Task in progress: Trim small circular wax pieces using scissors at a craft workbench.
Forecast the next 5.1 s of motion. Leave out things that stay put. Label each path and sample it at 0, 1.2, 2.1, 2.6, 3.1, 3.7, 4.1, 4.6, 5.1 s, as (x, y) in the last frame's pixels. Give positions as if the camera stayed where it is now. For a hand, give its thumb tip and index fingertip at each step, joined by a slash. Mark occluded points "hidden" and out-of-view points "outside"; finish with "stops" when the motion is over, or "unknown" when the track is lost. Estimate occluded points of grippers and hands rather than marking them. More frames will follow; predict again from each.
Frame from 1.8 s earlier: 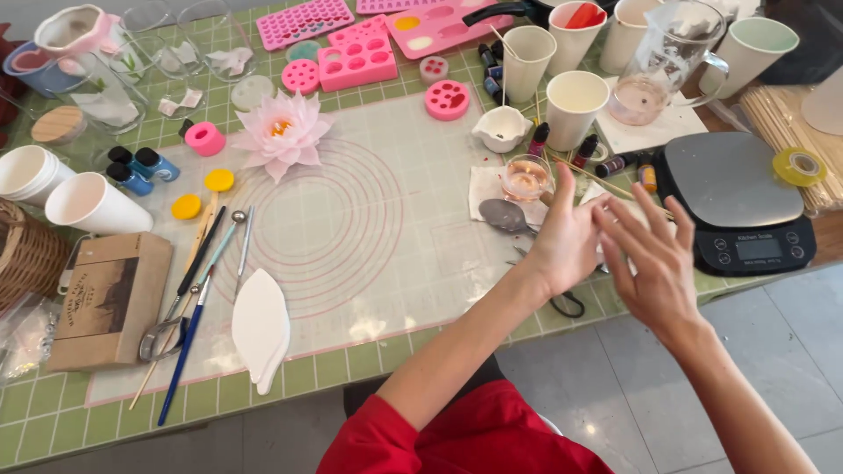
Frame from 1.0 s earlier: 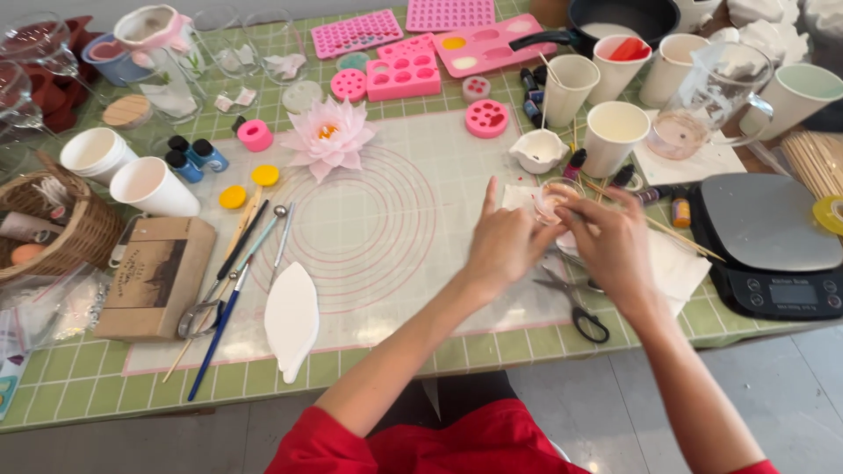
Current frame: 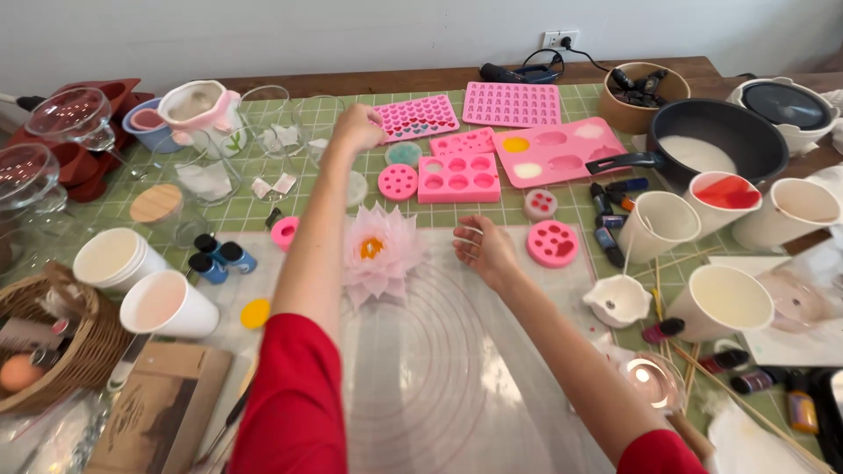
round translucent silicone mold with teal wax: (403, 154) (412, 123) (424, 342) (483, 336) (484, 333) (486, 342) (489, 345) (498, 347) (488, 341)
left hand: (385, 140)/(381, 124) (401, 113)/(398, 95) (405, 315)/(399, 297) (476, 353)/(478, 339) (460, 342)/(467, 326) (470, 349)/(477, 331) (472, 349)/(478, 334) (514, 375)/(481, 354) (485, 361)/(483, 330)
right hand: (477, 218)/(463, 221) (485, 212)/(464, 234) (462, 343)/(442, 338) (499, 340)/(482, 324) (508, 337)/(493, 326) (506, 346)/(488, 332) (507, 342)/(491, 333) (512, 340)/(505, 334) (510, 334)/(493, 332)

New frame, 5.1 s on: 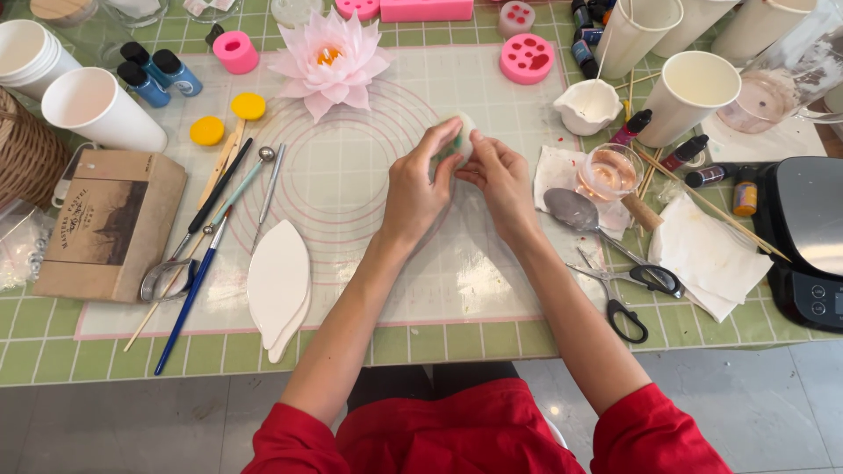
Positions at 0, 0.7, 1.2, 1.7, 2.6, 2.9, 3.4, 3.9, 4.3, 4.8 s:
round translucent silicone mold with teal wax: (460, 140) (465, 142) (529, 162) (598, 305) (601, 298) (604, 302) (588, 310) (574, 317) (613, 329) (613, 329)
small round teal wax piece: hidden hidden hidden hidden hidden hidden hidden hidden (546, 230) (533, 257)
left hand: (456, 157)/(454, 121) (464, 161)/(455, 138) (516, 174)/(513, 149) (566, 293)/(568, 280) (576, 302)/(584, 285) (580, 297)/(572, 287) (559, 297)/(553, 284) (552, 290)/(540, 281) (543, 227)/(563, 218) (528, 255)/(546, 248)
right hand: (482, 140)/(465, 144) (470, 153)/(464, 153) (534, 172)/(527, 163) (583, 295)/(573, 286) (587, 292)/(579, 282) (584, 295)/(577, 285) (566, 287)/(552, 281) (560, 288)/(547, 285) (601, 292)/(600, 292) (675, 281)/(676, 262)

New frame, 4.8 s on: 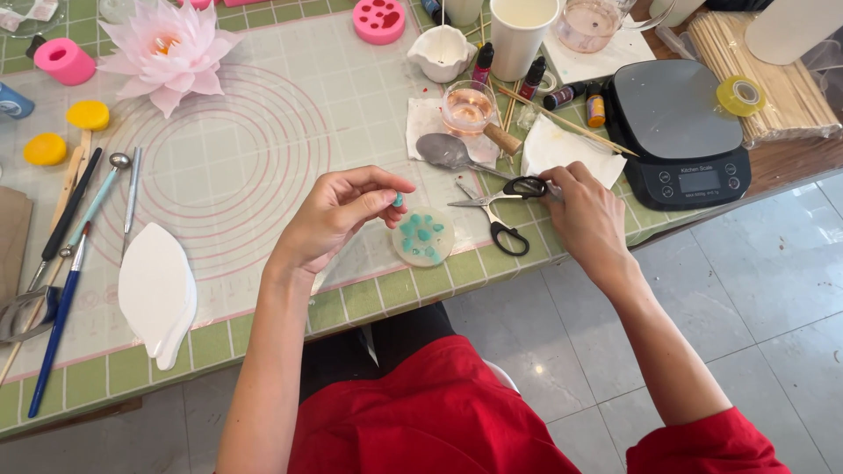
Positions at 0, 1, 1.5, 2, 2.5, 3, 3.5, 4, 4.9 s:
black-handled scissors: (498, 207) (514, 215) (536, 221) (521, 239) (519, 234) (520, 236) (533, 240) (544, 235) (573, 195)
small round teal wax piece: (398, 200) (448, 179) (465, 179) (483, 184) (488, 186) (495, 186) (512, 186) (515, 221) hidden
teal wax scrap: hidden hidden hidden hidden hidden hidden hidden (528, 190) (577, 139)
left hand: (391, 200)/(409, 190) (435, 181)/(446, 176) (457, 185)/(472, 176) (474, 194)/(477, 177) (482, 198)/(481, 181) (493, 192)/(479, 182) (508, 190)/(503, 184) (509, 192)/(512, 179) (529, 219)/(530, 189)
right hand: (547, 198)/(544, 181) (529, 229)/(536, 213) (524, 236)/(523, 241) (505, 276)/(525, 255) (502, 272)/(531, 258) (507, 266)/(535, 267) (518, 259)/(544, 281) (539, 239)/(541, 275) (551, 215)/(539, 228)

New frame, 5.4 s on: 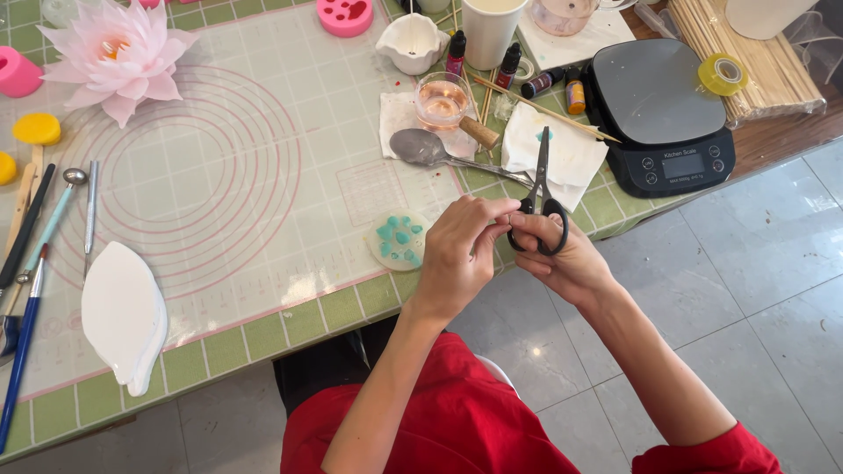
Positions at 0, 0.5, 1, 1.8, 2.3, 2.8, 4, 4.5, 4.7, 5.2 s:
black-handled scissors: (540, 195) (546, 191) (537, 208) (528, 229) (512, 234) (511, 230) (511, 245) (527, 216) stops
teal wax scrap: (543, 136) (555, 129) (538, 142) (523, 167) (485, 200) (479, 203) (488, 194) (412, 178) (387, 173) (383, 174)
left hand: (500, 221)/(512, 204) (507, 219)/(507, 209) (462, 199)/(475, 194) (454, 200)/(472, 183) (448, 194)/(461, 183) (457, 201)/(465, 201) (460, 197)/(464, 194) (418, 189)/(417, 172) (374, 186)/(374, 176) (380, 181)/(378, 170)
right hand: (518, 216)/(530, 232) (523, 211)/(525, 224) (511, 229)/(502, 242) (504, 255)/(506, 259) (516, 258)/(537, 259) (528, 252)/(537, 245) (495, 261)/(535, 284) (514, 243)/(555, 237) (522, 241)/(557, 234) (517, 237)/(547, 239)

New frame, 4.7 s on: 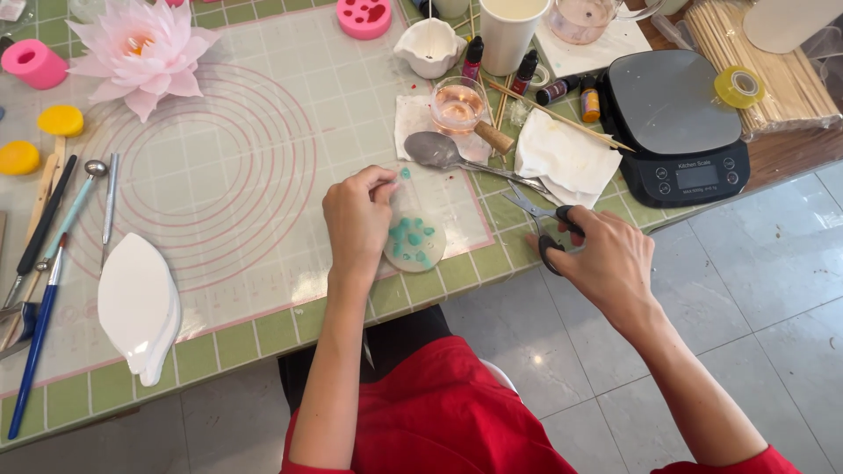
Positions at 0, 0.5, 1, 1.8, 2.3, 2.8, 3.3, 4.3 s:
round translucent silicone mold with teal wax: (414, 241) (414, 241) (414, 241) (476, 229) (507, 231) (506, 240) (536, 217) (419, 204)
black-handled scissors: (541, 217) (547, 213) (539, 226) (566, 207) (593, 211) (581, 218) (614, 215) (467, 204)
small round teal wax piece: hidden hidden hidden (474, 228) (508, 219) (502, 224) (482, 189) (436, 107)
teal wax scrap: (406, 172) (402, 173) hidden hidden (491, 185) stops
left hand: (392, 184)/(393, 175) (399, 180)/(397, 169) (427, 183)/(435, 176) (493, 274)/(479, 200) (512, 241)/(506, 202) (518, 239)/(508, 216) (531, 206)/(530, 198) (430, 111)/(437, 99)
right hand: (536, 243)/(571, 237) (532, 239)/(562, 241) (521, 245)/(553, 255) (511, 229)/(530, 225) (528, 233)/(553, 229) (525, 239)/(547, 233) (553, 219)/(578, 223) (445, 213)/(468, 214)

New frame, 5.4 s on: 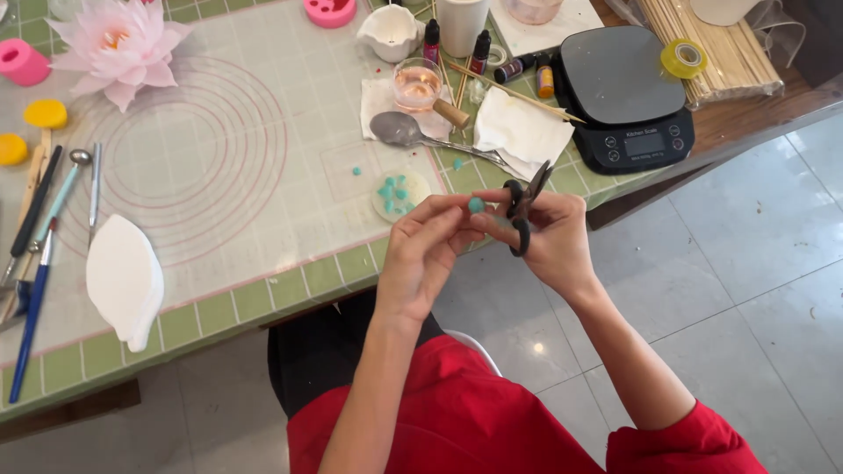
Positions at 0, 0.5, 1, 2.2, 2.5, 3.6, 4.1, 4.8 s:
black-handled scissors: (524, 207) (511, 212) (491, 210) (483, 208) (486, 211) (492, 209) (493, 207) (491, 148)
small round teal wax piece: (476, 205) (463, 201) (448, 190) (446, 193) (447, 194) (453, 190) (453, 187) (454, 167)
left hand: (451, 213)/(463, 200) (444, 200)/(457, 186) (434, 192)/(445, 179) (429, 195)/(439, 187) (433, 198)/(442, 190) (441, 193)/(450, 187) (440, 191)/(447, 184) (442, 169)/(447, 161)
right hand: (480, 219)/(480, 195) (477, 222)/(482, 184) (484, 247)/(526, 220) (472, 249)/(529, 224) (472, 254)/(529, 226) (480, 248)/(538, 227) (499, 224)/(532, 220) (460, 173)/(454, 157)

